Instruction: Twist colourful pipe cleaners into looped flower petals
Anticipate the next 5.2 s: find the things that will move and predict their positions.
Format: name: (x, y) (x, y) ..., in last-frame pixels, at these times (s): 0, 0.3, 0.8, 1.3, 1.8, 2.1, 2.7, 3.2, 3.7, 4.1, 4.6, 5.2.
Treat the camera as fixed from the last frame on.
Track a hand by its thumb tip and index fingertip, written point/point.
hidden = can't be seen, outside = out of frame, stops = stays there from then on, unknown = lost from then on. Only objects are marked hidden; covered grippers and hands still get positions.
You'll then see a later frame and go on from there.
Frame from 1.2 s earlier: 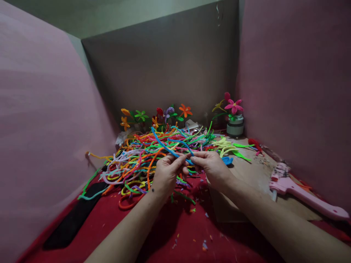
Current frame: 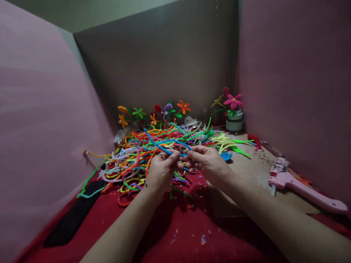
blue pipe cleaner: (180, 153) (179, 154) (178, 157) (176, 157) (173, 162) (171, 167) (183, 155) (180, 158) (180, 156) (178, 157) (182, 158) (183, 158)
left hand: (180, 152)/(180, 156) (182, 154)/(182, 158) (184, 156)/(185, 162) (183, 156)/(180, 164) (175, 150)/(170, 158) (166, 144)/(159, 153) (182, 159)/(181, 159) (184, 158)/(180, 163) (184, 156)/(179, 160) (183, 157)/(177, 160) (187, 159)/(179, 160) (186, 159)/(181, 161)
right hand: (187, 152)/(187, 153) (187, 155)/(189, 159) (183, 170)/(191, 169) (181, 173)/(185, 171) (180, 179)/(185, 181) (179, 184)/(185, 185) (184, 163)/(189, 167) (184, 163)/(186, 168) (182, 168)/(187, 169) (181, 168)/(185, 171) (183, 166)/(187, 168) (184, 164)/(188, 167)

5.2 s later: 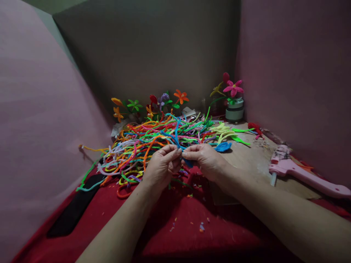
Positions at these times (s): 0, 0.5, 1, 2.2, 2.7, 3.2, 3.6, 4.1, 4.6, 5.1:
blue pipe cleaner: (180, 148) (181, 148) (180, 151) (177, 144) (179, 144) (181, 149) (179, 151) (180, 162) stops
left hand: (183, 150)/(178, 151) (184, 154)/(181, 150) (177, 159)/(183, 157) (183, 152)/(181, 152) (183, 145)/(177, 152) (180, 154)/(180, 156) (178, 152)/(176, 156) (179, 157)/(175, 162) (180, 156)/(176, 160) (180, 155)/(177, 158)
right hand: (180, 154)/(185, 157) (182, 153)/(185, 157) (182, 158)/(185, 161) (182, 151)/(183, 156) (181, 152)/(184, 157) (182, 154)/(186, 160) (183, 155)/(182, 156) (179, 160)/(183, 163) (178, 160)/(181, 164) (176, 163)/(178, 164)

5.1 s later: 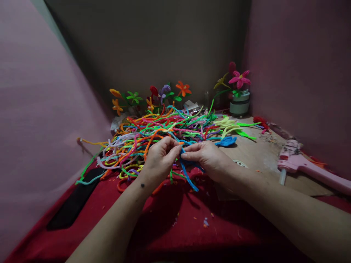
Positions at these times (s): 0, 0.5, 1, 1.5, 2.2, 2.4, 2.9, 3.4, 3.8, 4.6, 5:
blue pipe cleaner: (183, 156) (184, 156) (184, 153) (185, 154) (194, 143) (194, 142) (189, 145) (187, 146) (188, 144) (187, 147) (188, 144)
left hand: (183, 148)/(180, 151) (185, 149)/(180, 154) (183, 149)/(180, 154) (184, 148)/(182, 153) (191, 164)/(199, 161) (193, 163)/(201, 165) (186, 155)/(189, 157) (187, 159)/(187, 162) (189, 155)/(186, 148) (190, 157)/(184, 155) (191, 159)/(187, 148)
right hand: (179, 156)/(181, 158) (181, 157)/(181, 159) (183, 158)/(182, 160) (184, 159)/(183, 162) (192, 143)/(196, 143) (190, 145)/(194, 144) (186, 149)/(191, 147) (188, 153)/(192, 156) (187, 148)/(192, 152) (187, 155)/(191, 156) (188, 148)/(191, 148)

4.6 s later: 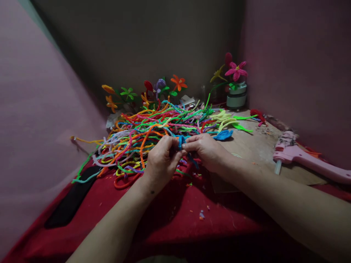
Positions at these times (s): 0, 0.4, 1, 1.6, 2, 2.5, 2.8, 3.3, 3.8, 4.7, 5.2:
blue pipe cleaner: (181, 142) (183, 139) (186, 138) (184, 137) (175, 133) (178, 133) (179, 133) (179, 133) (179, 134) (184, 142) (182, 142)
left hand: (185, 152)/(179, 150) (186, 154)/(182, 142) (189, 152)/(187, 147) (181, 143)/(181, 149) (175, 140)/(173, 142) (181, 143)/(178, 145) (182, 144)/(180, 145) (182, 144)/(181, 143) (180, 144)/(181, 142) (180, 148)/(178, 154) (186, 148)/(184, 150)
right hand: (182, 150)/(186, 151) (182, 143)/(186, 143) (185, 140)/(190, 141) (181, 142)/(185, 143) (179, 146)/(184, 149) (181, 136)/(183, 140) (181, 136)/(183, 140) (181, 139)/(182, 145) (179, 140)/(187, 150) (182, 133)/(188, 139) (180, 136)/(187, 143)

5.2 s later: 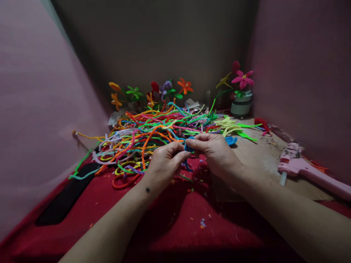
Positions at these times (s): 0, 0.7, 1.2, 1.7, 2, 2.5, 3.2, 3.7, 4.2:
blue pipe cleaner: (188, 145) (187, 137) (182, 149) (182, 159) (182, 157) (187, 145) (188, 142) (184, 139) (191, 141)
left hand: (191, 152)/(189, 154) (190, 148)/(184, 159) (183, 147)/(184, 146) (183, 152)/(181, 158) (180, 150)/(178, 157) (187, 150)/(182, 153) (192, 153)/(193, 156) (184, 148)/(187, 153) (186, 152)/(187, 154)
right hand: (187, 139)/(192, 147) (185, 142)/(183, 147) (178, 154)/(183, 162) (177, 161)/(182, 166) (178, 159)/(178, 162) (183, 146)/(187, 152) (186, 143)/(186, 145) (189, 143)/(189, 146) (192, 147)/(191, 150)

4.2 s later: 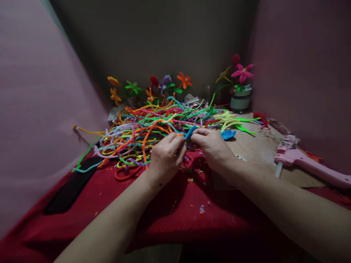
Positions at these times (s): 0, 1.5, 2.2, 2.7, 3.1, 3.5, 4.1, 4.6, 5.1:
blue pipe cleaner: (190, 133) (188, 134) (192, 141) (190, 139) (187, 132) (183, 137) (181, 140) (181, 138) (195, 123)
left hand: (186, 143)/(187, 146) (187, 141)/(186, 145) (191, 147)/(188, 152) (189, 144)/(185, 151) (186, 139)/(186, 142) (183, 136)/(185, 137) (184, 138)/(182, 143) (183, 138)/(183, 142) (193, 139)/(190, 140)
right hand: (191, 139)/(191, 142) (190, 141)/(190, 143) (186, 131)/(190, 138) (186, 132)/(190, 139) (184, 134)/(184, 143) (179, 142)/(183, 154) (179, 149)/(183, 155) (180, 148)/(184, 155) (188, 129)/(194, 130)

